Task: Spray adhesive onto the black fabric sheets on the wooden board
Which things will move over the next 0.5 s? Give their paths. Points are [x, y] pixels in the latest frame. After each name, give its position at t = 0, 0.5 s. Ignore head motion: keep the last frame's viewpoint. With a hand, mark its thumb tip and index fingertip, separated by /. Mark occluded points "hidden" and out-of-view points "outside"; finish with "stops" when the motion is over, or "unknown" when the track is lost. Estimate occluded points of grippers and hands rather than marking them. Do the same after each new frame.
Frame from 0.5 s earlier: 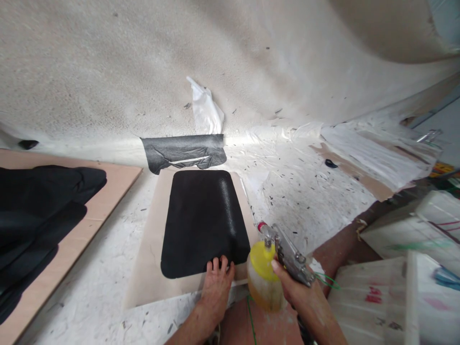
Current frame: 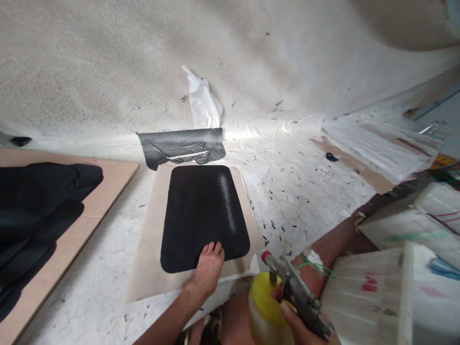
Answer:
spray gun with yellow cup: [286, 299] [283, 283]
right hand: [285, 302]/[286, 298] [284, 289]/[283, 306]

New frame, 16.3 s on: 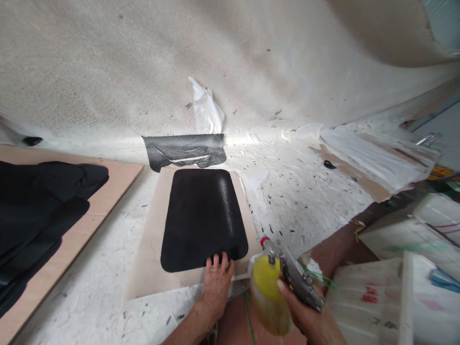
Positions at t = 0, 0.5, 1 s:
spray gun with yellow cup: [282, 283] [287, 296] [292, 309]
left hand: [228, 275]/[232, 262] [226, 276]/[232, 263] [208, 264]/[214, 259]

